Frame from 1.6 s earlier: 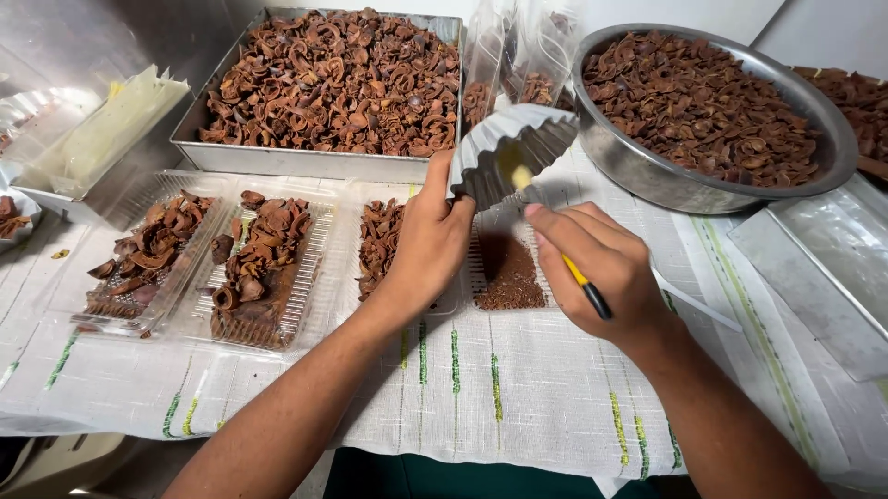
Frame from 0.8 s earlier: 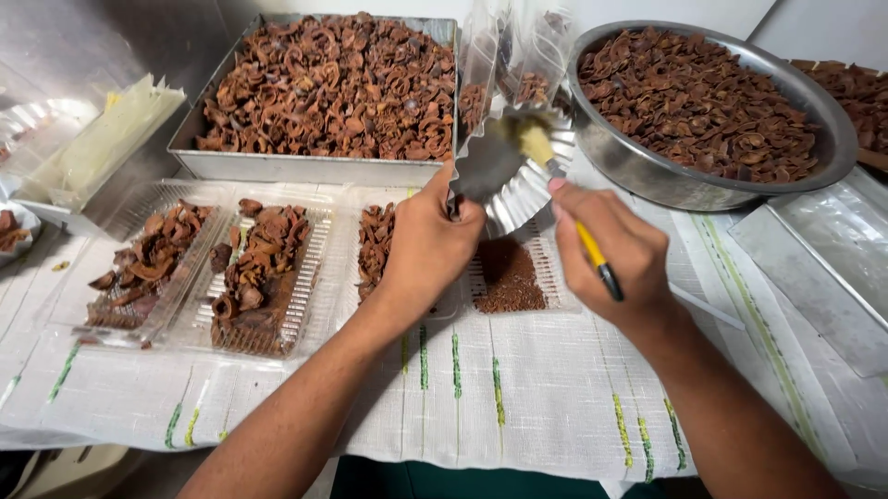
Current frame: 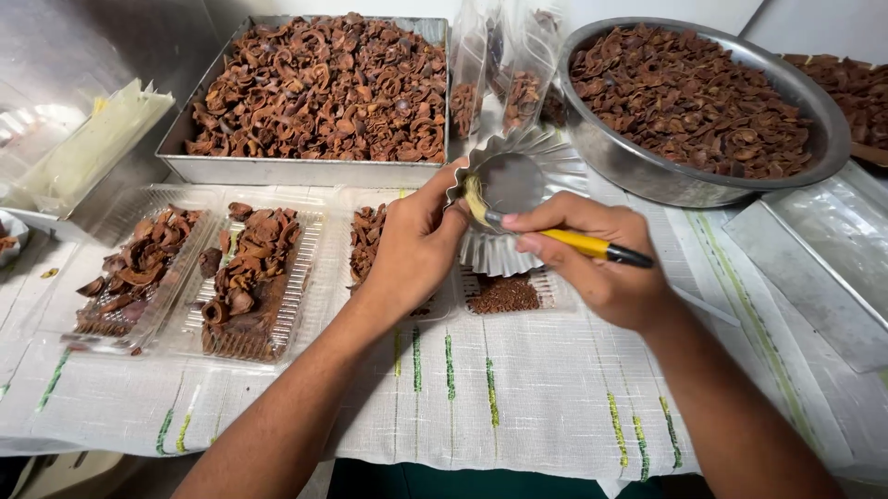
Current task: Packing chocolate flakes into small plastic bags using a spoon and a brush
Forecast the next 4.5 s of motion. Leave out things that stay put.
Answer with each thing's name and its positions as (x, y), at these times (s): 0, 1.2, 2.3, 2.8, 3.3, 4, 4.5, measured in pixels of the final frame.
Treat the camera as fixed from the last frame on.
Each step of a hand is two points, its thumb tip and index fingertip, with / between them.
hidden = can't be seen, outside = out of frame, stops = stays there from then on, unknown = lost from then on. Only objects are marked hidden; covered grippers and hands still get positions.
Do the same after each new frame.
fluted metal tart mold: (516, 198) (507, 158) (507, 171) (491, 164) (523, 176) (598, 366) (582, 382)
yellow-handled brush: (555, 236) (600, 230) (545, 243) (669, 322) (575, 482) (725, 404) (705, 412)
left hand: (460, 209)/(484, 173) (447, 201)/(449, 135) (451, 196)/(454, 135) (443, 185)/(447, 153) (466, 185)/(468, 184) (548, 341)/(540, 336) (463, 355)/(458, 322)
right hand: (511, 242)/(495, 236) (570, 227)/(556, 211) (534, 246)/(521, 251) (643, 303)/(588, 301) (777, 489)/(714, 432) (658, 409)/(655, 402) (626, 460)/(626, 441)

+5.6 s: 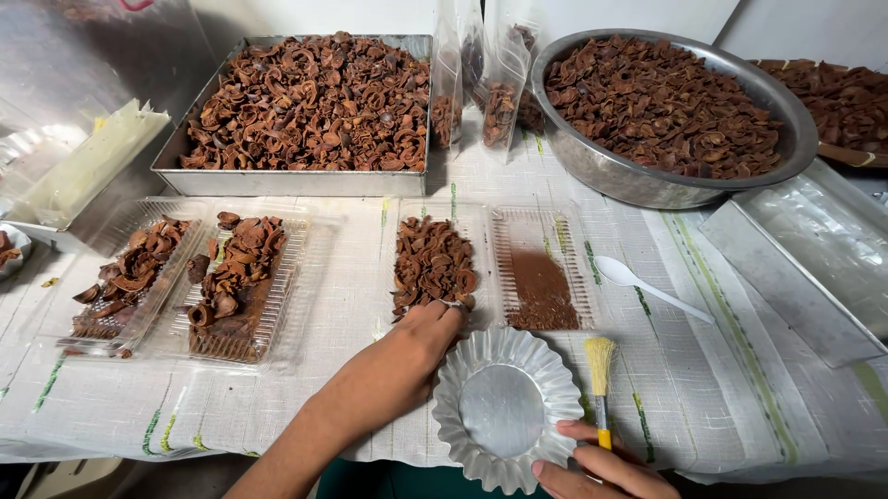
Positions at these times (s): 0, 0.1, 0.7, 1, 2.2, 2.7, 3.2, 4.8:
fluted metal tart mold: (505, 408) (509, 407) (505, 398) (503, 393) (523, 394) stops
yellow-handled brush: (602, 423) (610, 419) (615, 414) (636, 415) (630, 392) stops
left hand: (426, 367)/(450, 348) (431, 363)/(458, 340) (439, 325)/(451, 318) (449, 372)/(454, 373) (478, 365)/(478, 375) (475, 370)/(491, 358) (468, 301)/(484, 299) (433, 276)/(442, 273)
right hand: (558, 481)/(535, 468) (557, 469)/(544, 460) (564, 458)/(551, 451) (584, 449)/(560, 435) (657, 423)/(631, 377) (844, 288)/(882, 287) outside unknown

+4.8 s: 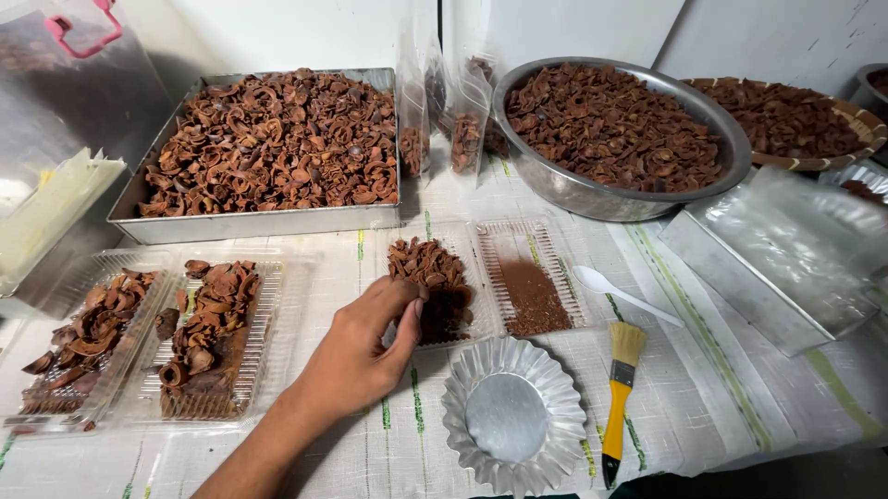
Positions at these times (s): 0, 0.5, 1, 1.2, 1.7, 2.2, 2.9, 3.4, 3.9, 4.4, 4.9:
small clear plastic bag: hidden (478, 329) (464, 343) (460, 327) (440, 318) (374, 315) (362, 301) (366, 300) (364, 302) (368, 300) (372, 298)
white plastic spoon: (623, 294) (623, 294) (623, 294) (623, 294) (623, 294) (623, 294) (627, 284) (468, 237) (456, 230) (452, 247) (449, 253)
left hand: (417, 311)/(425, 306) (530, 395)/(511, 288) (506, 381)/(482, 313) (492, 368)/(463, 300) (480, 359)/(444, 272) (404, 335)/(356, 303) (396, 317)/(352, 288) (397, 319)/(357, 285) (404, 321)/(352, 289) (406, 323)/(352, 288) (409, 315)/(352, 283)

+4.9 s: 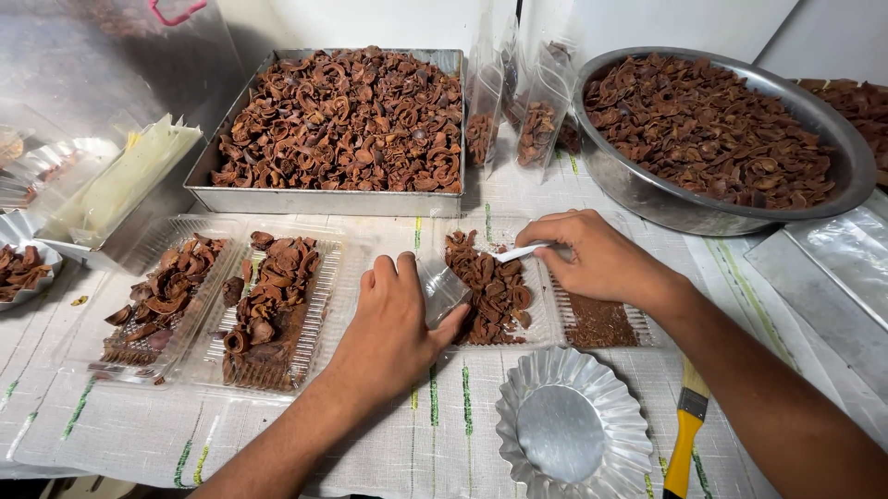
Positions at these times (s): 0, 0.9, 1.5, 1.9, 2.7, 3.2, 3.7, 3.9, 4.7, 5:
small clear plastic bag: (437, 294) (432, 256) (443, 256) (436, 272) (433, 277) (432, 277) (433, 277) (434, 277) (437, 266) (441, 264)
white plastic spoon: (516, 254) (518, 252) (461, 237) (516, 222) (498, 226) (486, 238) (503, 265) (506, 266) (493, 238) (468, 244)
left hand: (470, 314)/(414, 275) (456, 289)/(415, 222) (472, 292)/(428, 247) (459, 309)/(410, 250) (445, 326)/(414, 251) (443, 329)/(416, 252) (445, 329)/(415, 250) (446, 329)/(415, 251) (461, 301)/(417, 239) (468, 299)/(420, 256)
right hand: (543, 249)/(510, 245) (533, 251)/(519, 248) (487, 241)/(469, 235) (543, 229)/(528, 226) (531, 224)/(499, 222) (517, 232)/(484, 227) (527, 256)/(494, 260) (518, 263)/(491, 265) (511, 231)/(485, 233) (494, 250)/(475, 237)

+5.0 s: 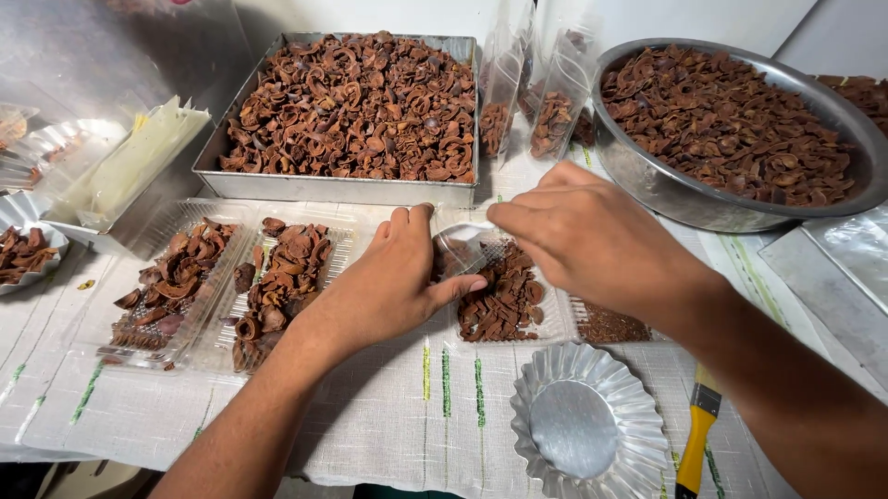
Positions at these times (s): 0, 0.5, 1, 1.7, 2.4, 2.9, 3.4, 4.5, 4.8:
small clear plastic bag: (457, 254) (452, 275) (454, 274) (453, 273) (452, 273) (453, 271) (455, 270) (451, 248) (456, 246)
white plastic spoon: (486, 233) (538, 239) (531, 277) (545, 277) (540, 283) (536, 284) (528, 243) (461, 255) (468, 242)
left hand: (483, 289)/(434, 245) (463, 329)/(437, 280) (465, 330)/(441, 271) (455, 326)/(438, 243) (466, 330)/(435, 272) (462, 322)/(435, 244) (475, 314)/(435, 269) (480, 277)/(450, 231) (484, 280)/(449, 231)
right hand: (513, 240)/(493, 227) (603, 268)/(555, 245) (582, 309)/(555, 304) (580, 277)/(557, 278) (562, 285)/(548, 286) (553, 292)/(533, 290) (544, 249)/(527, 250) (552, 245)/(496, 259) (564, 244)/(523, 250)

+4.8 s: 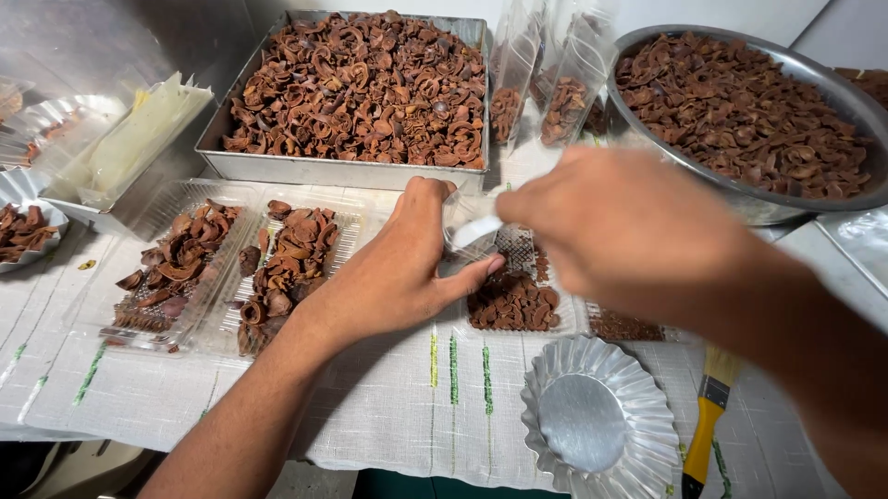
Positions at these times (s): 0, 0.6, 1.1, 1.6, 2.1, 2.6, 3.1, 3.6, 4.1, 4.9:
small clear plastic bag: (466, 233) (467, 242) (471, 294) (472, 292) (474, 290) (473, 280) (466, 259) (465, 247) (468, 258) (492, 291)
white plastic spoon: (480, 229) (505, 208) (528, 221) (515, 244) (514, 262) (526, 261) (539, 214) (493, 198) (506, 202) (544, 281)
left hand: (494, 268)/(459, 218) (491, 280)/(456, 233) (475, 349)/(461, 288) (469, 347)/(466, 267) (467, 346)/(464, 266) (476, 333)/(458, 256) (488, 296)/(450, 243) (498, 274)/(455, 235) (494, 296)/(452, 254) (500, 345)/(474, 288)
right hand: (579, 233)/(536, 239) (571, 207)/(531, 210) (584, 240)/(563, 236) (564, 240)/(527, 239) (537, 253)/(504, 254) (539, 248)/(513, 249) (559, 205)/(530, 205) (565, 215)/(524, 206) (588, 206)/(561, 214) (569, 284)/(557, 287)

